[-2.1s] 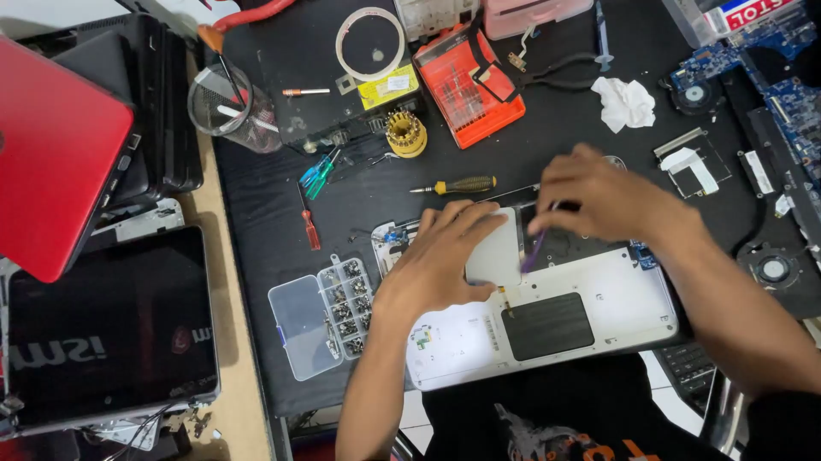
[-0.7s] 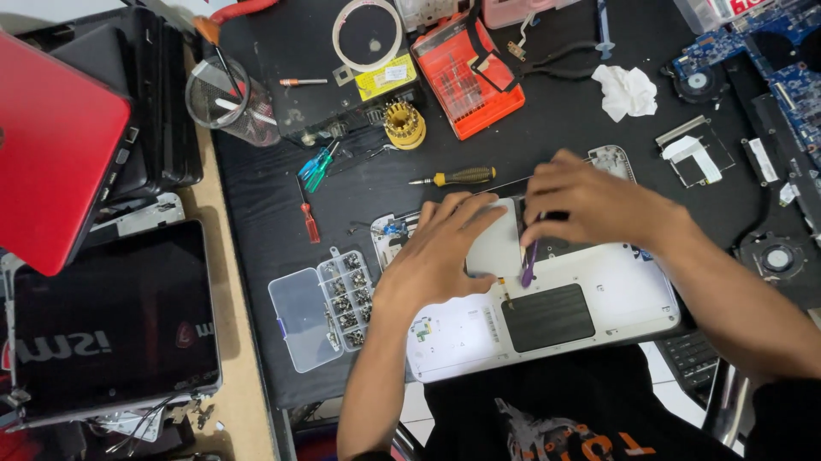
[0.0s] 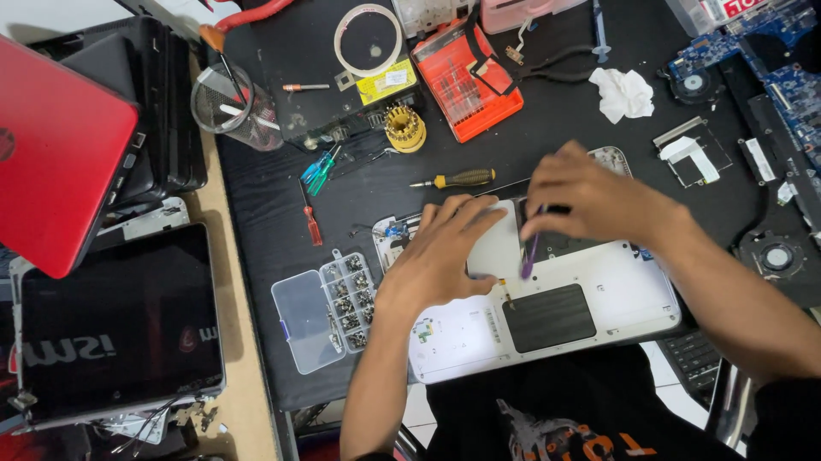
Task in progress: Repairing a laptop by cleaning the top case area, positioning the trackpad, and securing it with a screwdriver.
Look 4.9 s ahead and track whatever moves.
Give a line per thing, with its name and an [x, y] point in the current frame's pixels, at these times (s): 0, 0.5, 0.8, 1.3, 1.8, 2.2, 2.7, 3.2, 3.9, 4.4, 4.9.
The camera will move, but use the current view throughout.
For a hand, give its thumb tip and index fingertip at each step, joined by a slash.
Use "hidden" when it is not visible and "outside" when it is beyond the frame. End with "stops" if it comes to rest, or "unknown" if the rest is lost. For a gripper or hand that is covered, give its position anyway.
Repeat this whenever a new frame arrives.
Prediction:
purple toothbrush: [534, 243] [532, 250] [537, 236] [527, 252] [539, 237] [532, 189] [547, 175] [552, 189] [545, 213] [531, 244] [533, 243]
right hand: [522, 240]/[532, 223] [518, 248]/[528, 232] [526, 227]/[539, 212] [518, 247]/[526, 235] [532, 235]/[546, 205] [534, 189]/[556, 167] [555, 179]/[566, 156] [553, 196]/[560, 178] [549, 225]/[543, 207] [527, 255]/[531, 236] [537, 252]/[535, 224]

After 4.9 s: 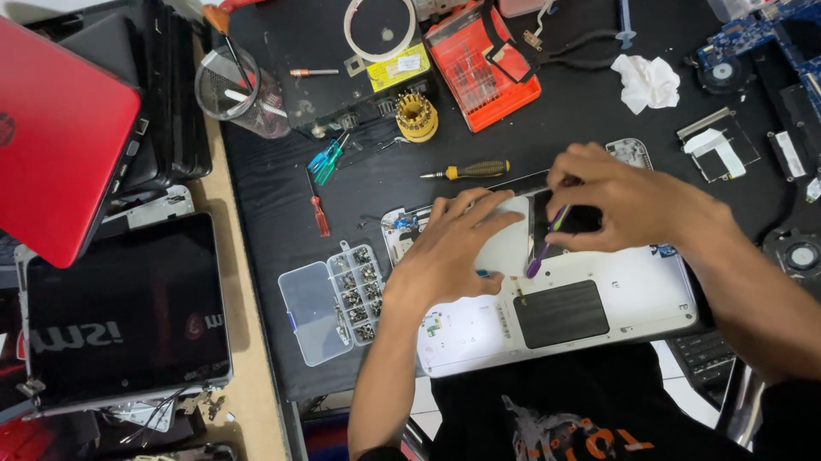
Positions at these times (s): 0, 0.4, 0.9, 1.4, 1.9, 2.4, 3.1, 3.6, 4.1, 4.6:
purple toothbrush: [548, 239] [553, 221] [569, 223] [572, 217] [568, 185] [554, 200] [529, 219] [539, 213] [537, 214] [533, 210]
silver trackpad: [502, 241] [502, 238] [511, 217] [525, 225] [514, 205] [506, 197] [499, 201] stops
left hand: [502, 281]/[521, 220] [499, 281]/[519, 223] [534, 255]/[508, 177] [507, 216]/[513, 182] [493, 211]/[481, 187] [492, 210]/[464, 179] [494, 217]/[478, 191] [491, 226]/[470, 192] [501, 247]/[479, 184] [500, 247]/[482, 185]
right hand: [551, 248]/[550, 220] [563, 227]/[560, 209] [527, 226]/[553, 232] [534, 203]/[552, 216] [567, 184]/[568, 162] [552, 213]/[561, 180] [521, 228]/[533, 205] [536, 219]/[550, 197] [537, 221]/[552, 188] [535, 218]/[552, 187]

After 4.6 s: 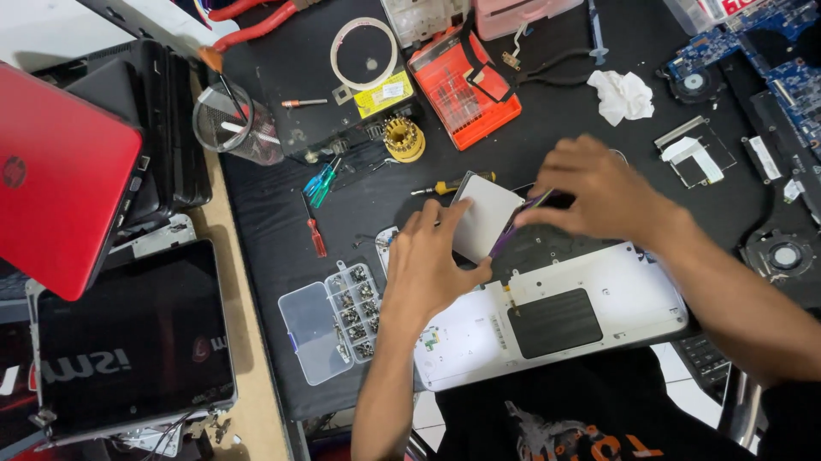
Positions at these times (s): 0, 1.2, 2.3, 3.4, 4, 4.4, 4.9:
purple toothbrush: [517, 223] [522, 209] [527, 213] [519, 231] [547, 199] [544, 193] [564, 172]
right hand: [519, 231]/[534, 200] [514, 215]/[536, 197] [526, 214]/[550, 195] [505, 242]/[527, 222] [538, 204]/[564, 188] [531, 200]/[558, 180] [550, 173]/[577, 159]

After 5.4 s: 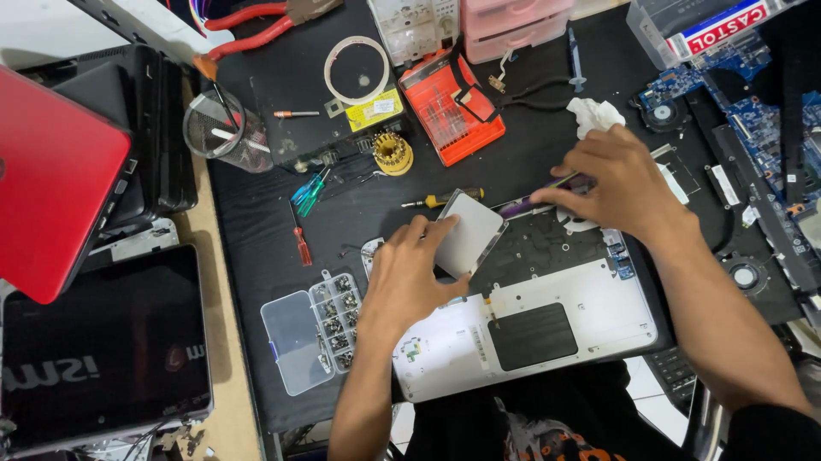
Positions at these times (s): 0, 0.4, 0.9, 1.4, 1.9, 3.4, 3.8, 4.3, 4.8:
purple toothbrush: [544, 191] [541, 185] [511, 227] [519, 213] [526, 232] [547, 233] [539, 230] [550, 213] [547, 210]
silver trackpad: [467, 236] [470, 240] [478, 259] [480, 260] [478, 260] [490, 255] stops
left hand: [465, 275]/[452, 217] [456, 287]/[452, 217] [448, 298]/[465, 233] [449, 299]/[468, 239] [449, 300]/[467, 242] [495, 277]/[492, 254] [488, 262]/[493, 247] [485, 260]/[490, 247] [488, 266]/[491, 252]
right hand: [536, 204]/[561, 181] [537, 195]/[558, 175] [495, 208]/[495, 216] [507, 189]/[503, 179] [503, 210]/[515, 207] [545, 251]/[543, 221] [538, 244]/[541, 223] [551, 221]/[552, 208] [549, 219]/[551, 204]

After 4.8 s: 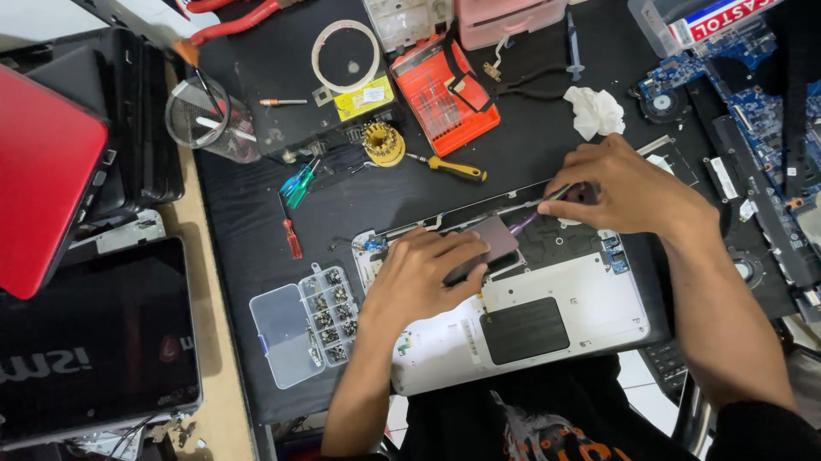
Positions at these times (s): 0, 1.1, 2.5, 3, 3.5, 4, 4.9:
purple toothbrush: [544, 205] [530, 254] [542, 287] [528, 299] [517, 318] [519, 315] [513, 307]
left hand: [482, 264]/[485, 249] [484, 283]/[484, 262] [486, 277]/[480, 254] [489, 279]/[480, 252] [487, 275]/[481, 248] [490, 273]/[490, 232] [498, 273]/[493, 230]
right hand: [545, 215]/[548, 199] [527, 266]/[532, 242] [575, 327]/[553, 290] [568, 341]/[541, 304] [549, 350]/[526, 322] [566, 336]/[530, 315] [547, 322]/[518, 305]

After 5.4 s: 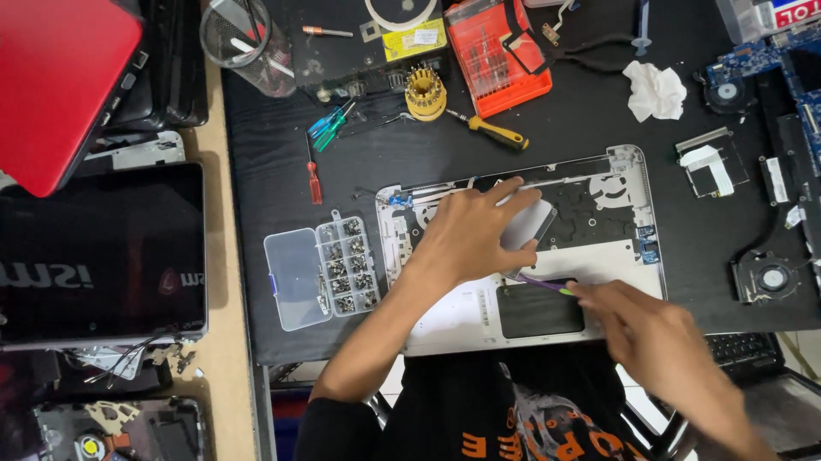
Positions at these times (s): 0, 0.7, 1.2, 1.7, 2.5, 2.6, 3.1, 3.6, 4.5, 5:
purple toothbrush: [558, 287] [599, 281] [599, 276] [606, 264] [624, 235] [625, 233] [603, 255] [533, 243] [606, 201] [578, 168]
silver trackpad: [520, 223] [517, 230] [525, 229] [528, 222] [513, 233] [513, 233] [522, 204] [519, 206] [527, 212] [546, 214]
left hand: [532, 246]/[534, 195] [504, 278]/[530, 245] [552, 266]/[544, 227] [559, 251]/[551, 218] [511, 279]/[549, 208] [512, 276]/[543, 217] [551, 223]/[516, 174] [521, 199]/[516, 173] [509, 196]/[517, 174] [569, 250]/[549, 168]
right hand: [605, 315]/[570, 288] [640, 292]/[623, 279] [629, 279]/[621, 274] [642, 269]/[636, 260] [659, 243]/[654, 232] [661, 243]/[656, 234] [632, 261]/[621, 252] [558, 255]/[555, 256] [632, 211]/[621, 202] [602, 178]/[599, 178]

